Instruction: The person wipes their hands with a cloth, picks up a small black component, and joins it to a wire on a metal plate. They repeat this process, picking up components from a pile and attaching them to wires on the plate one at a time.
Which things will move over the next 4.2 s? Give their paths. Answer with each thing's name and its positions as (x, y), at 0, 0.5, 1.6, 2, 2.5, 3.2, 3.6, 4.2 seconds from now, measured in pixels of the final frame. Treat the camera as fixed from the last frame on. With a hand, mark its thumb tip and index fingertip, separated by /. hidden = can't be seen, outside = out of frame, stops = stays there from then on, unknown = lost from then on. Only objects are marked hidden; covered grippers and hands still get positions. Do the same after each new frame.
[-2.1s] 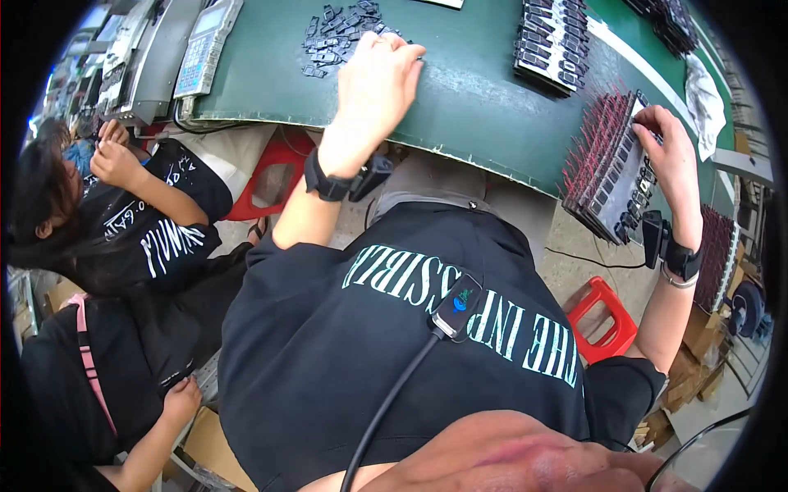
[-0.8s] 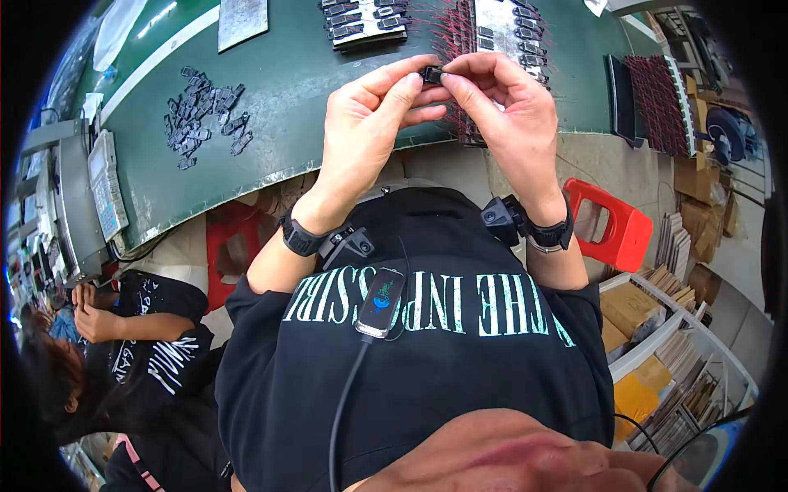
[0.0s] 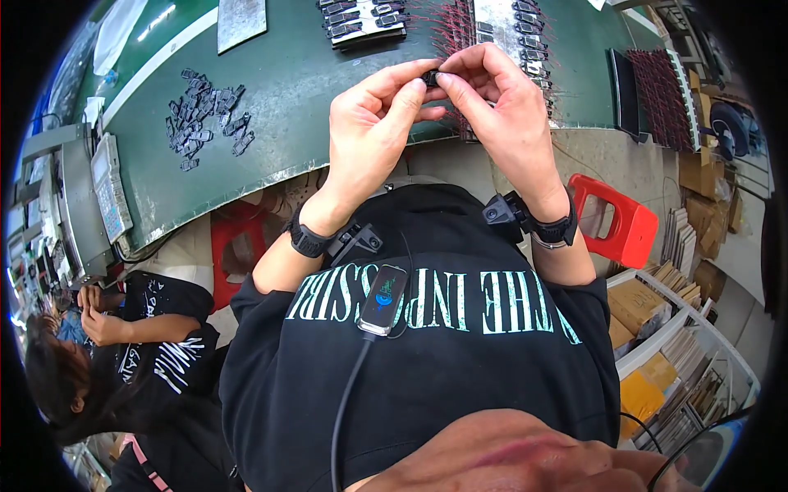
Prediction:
black plastic housing: hidden hidden hidden (246, 89) (371, 73) (414, 94) (434, 120) (447, 125)
small black wired component: hidden hidden (492, 29) (499, 21) (445, 71) (421, 92) hidden hidden
left hand: (420, 83)/(433, 61) (424, 86)/(421, 57) (286, 98)/(283, 85) (241, 96)/(235, 87) (360, 84)/(367, 61) (421, 109)/(422, 70) (435, 132)/(444, 81) (444, 141)/(459, 67)
right hand: (444, 79)/(446, 72) (457, 70)/(466, 59) (497, 24)/(496, 16) (504, 26)/(500, 12) (461, 67)/(445, 59) (439, 95)/(431, 82) (457, 114)/(451, 105) (462, 128)/(450, 108)

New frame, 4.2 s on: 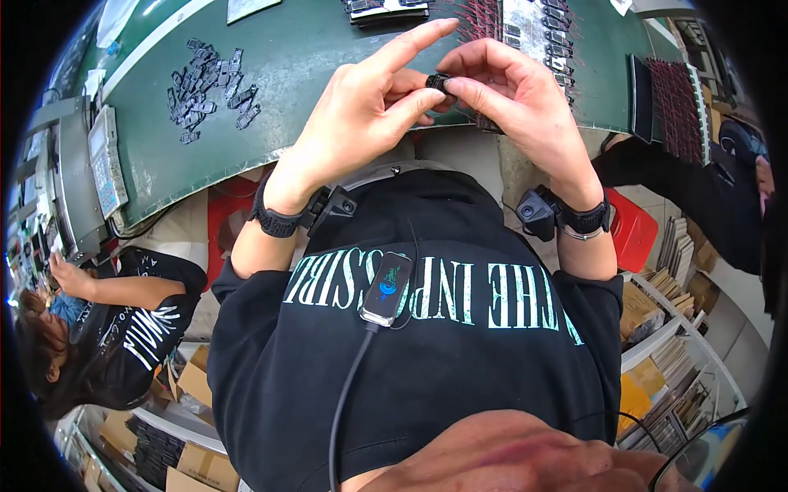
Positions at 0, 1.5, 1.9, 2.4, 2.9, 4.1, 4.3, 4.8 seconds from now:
black plastic housing: (436, 82) (419, 63) outside outside hidden hidden hidden hidden
black plastic housing: hidden hidden hidden hidden (270, 61) (483, 42) (479, 46) (477, 58)
small black wired component: hidden hidden (488, 20) (488, 20) (524, 17) (482, 48) (475, 53) hidden
left hand: (433, 99)/(449, 23) (411, 67)/(418, 48) (411, 63)/(404, 25) (392, 77)/(402, 55) (278, 68)/(273, 60) (476, 64)/(483, 31) (478, 66)/(478, 34) (474, 76)/(473, 24)
right hand: (452, 85)/(441, 66) (435, 63)/(437, 44) outside outside (528, 12)/(523, 5) (502, 52)/(493, 36) (497, 56)/(490, 46) (491, 64)/(485, 51)

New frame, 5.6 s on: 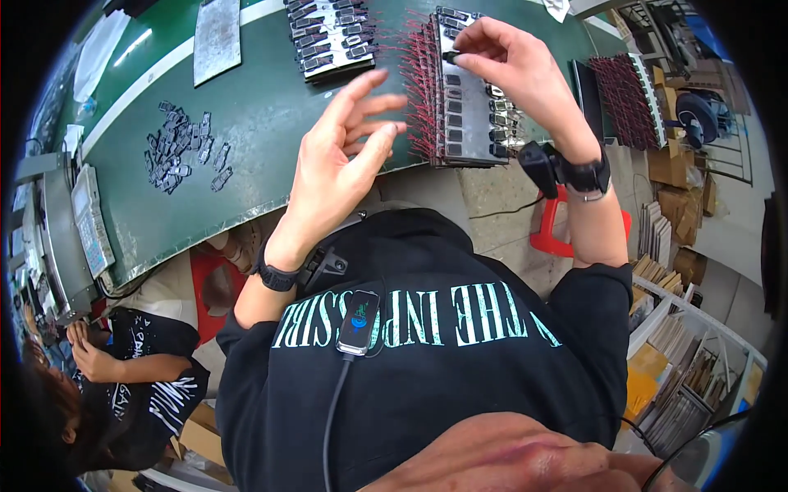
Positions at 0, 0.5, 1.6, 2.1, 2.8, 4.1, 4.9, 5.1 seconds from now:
black plastic housing: (452, 57) (453, 46) hidden (486, 47) stops
black plastic housing: hidden hidden (280, 106) (435, 100) (426, 119) (487, 74) hidden hidden
black plastic housing: hidden hidden hidden (247, 182) (247, 182) (247, 182) (247, 182) (260, 170)
small black wired component: (453, 80) (453, 80) (448, 79) (444, 100) (432, 119) hidden hidden hidden
small black wired component: hidden hidden hidden hidden hidden (484, 103) (506, 102) (506, 100)
left hand: (390, 124)/(387, 79) (372, 140)/(386, 121) (281, 122)/(278, 109) (418, 116)/(427, 88) (424, 131)/(427, 97) (412, 135)/(417, 89) (240, 174)/(233, 162) (257, 170)/(248, 159)
right hand: (454, 66)/(452, 53) (466, 47)/(465, 36) (462, 82)/(451, 67) (452, 101)/(443, 86) (443, 122)/(437, 106) (496, 75)/(497, 66) (513, 99)/(514, 89) (519, 103)/(515, 85)

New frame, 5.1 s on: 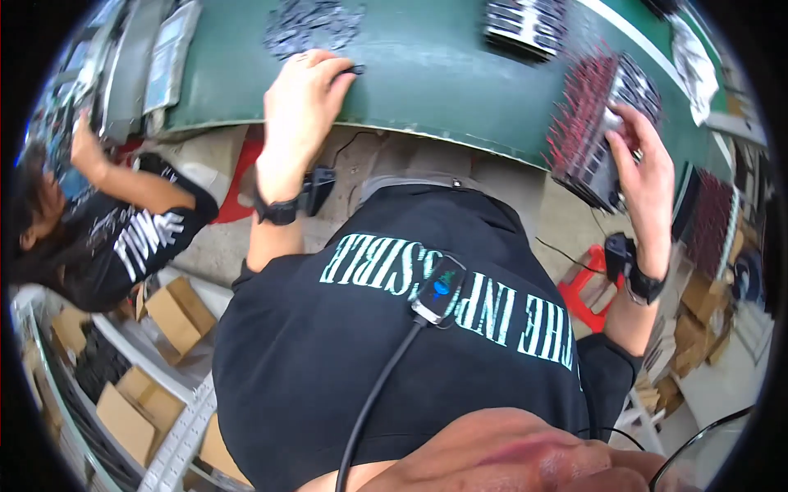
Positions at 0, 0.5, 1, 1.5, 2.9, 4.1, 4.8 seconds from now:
black plastic housing: (355, 69) (519, 71) (552, 85) (520, 63) (517, 69) (525, 98) (590, 98)
small black wired component: (602, 123) (606, 112) (555, 85) (520, 71) hidden hidden hidden
left hand: (345, 78)/(341, 65) (493, 77)/(497, 57) (535, 102)/(546, 75) (511, 83)/(518, 59) (510, 79)/(512, 64) (522, 104)/(529, 89) (507, 105)/(516, 103)
right hand: (612, 131)/(614, 114) (622, 117)/(613, 96) (567, 97)/(562, 78) (535, 73)/(533, 66) (524, 81)/(527, 65) (538, 104)/(544, 88) (610, 109)/(609, 99)

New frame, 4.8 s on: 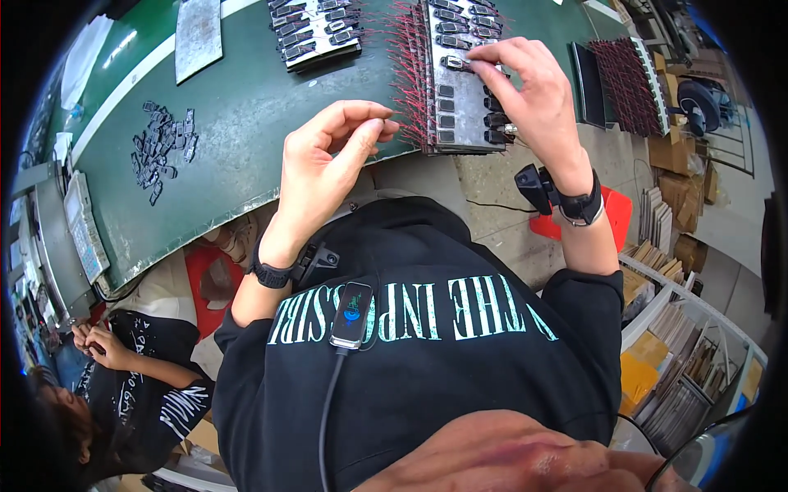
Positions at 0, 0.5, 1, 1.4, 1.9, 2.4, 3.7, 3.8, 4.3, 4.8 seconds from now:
black plastic housing: hidden hidden hidden (200, 115) (270, 116) (270, 114) (353, 98) (352, 98) (362, 105) (389, 118)
small black wired component: (446, 91) (446, 91) hidden hidden hidden hidden (414, 99) (396, 95) (369, 102) hidden
left hand: (376, 123)/(385, 114) (348, 128)/(358, 116) (178, 138)/(176, 133) (196, 123)/(191, 123) (260, 124)/(249, 111) (266, 125)/(254, 114) (344, 120)/(337, 91) (345, 119)/(337, 90) (364, 124)/(356, 94) (387, 138)/(379, 105)
right hand: (484, 62)/(479, 51) (471, 78)/(465, 66) (463, 92)/(460, 77) (466, 91)/(463, 77) (467, 89)/(459, 71) (460, 88)/(458, 72) (421, 92)/(403, 86) (406, 91)/(391, 83) (382, 100)/(378, 90) (412, 112)/(406, 100)

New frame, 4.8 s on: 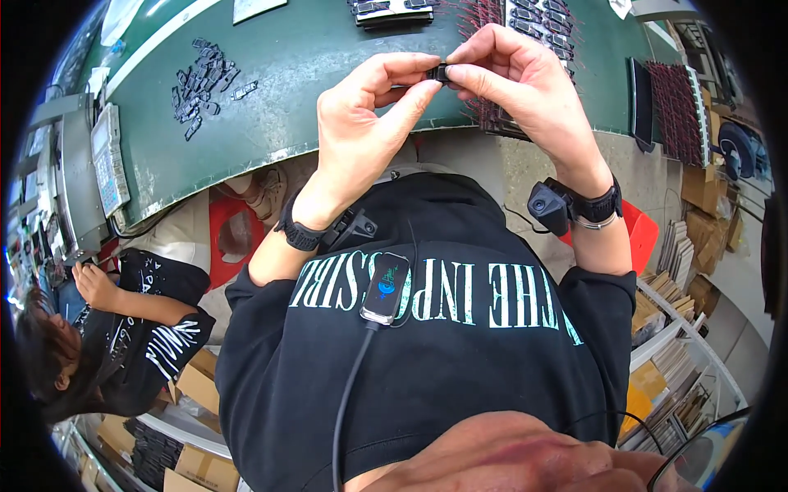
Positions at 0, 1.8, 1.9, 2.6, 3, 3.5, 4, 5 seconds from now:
black plastic housing: (437, 74) (507, 60) (508, 60) hidden hidden hidden hidden hidden
black plastic housing: (244, 90) (244, 90) (244, 90) (244, 90) (253, 87) (313, 57) (448, 68) (448, 73)
small black wired component: hidden (504, 86) (504, 86) hidden hidden (513, 66) (455, 62) hidden
left hand: (433, 91)/(429, 60) (426, 89)/(435, 68) (427, 89)/(436, 69) (374, 94)/(380, 81) (246, 93)/(241, 82) (315, 67)/(308, 54) (443, 88)/(445, 54) (434, 91)/(437, 63)
right hand: (459, 71)/(454, 61) (528, 61)/(532, 54) (527, 61)/(532, 54) (531, 93)/(531, 80) (527, 88)/(528, 76) (520, 78)/(511, 61) (473, 70)/(466, 54) (455, 77)/(457, 60)

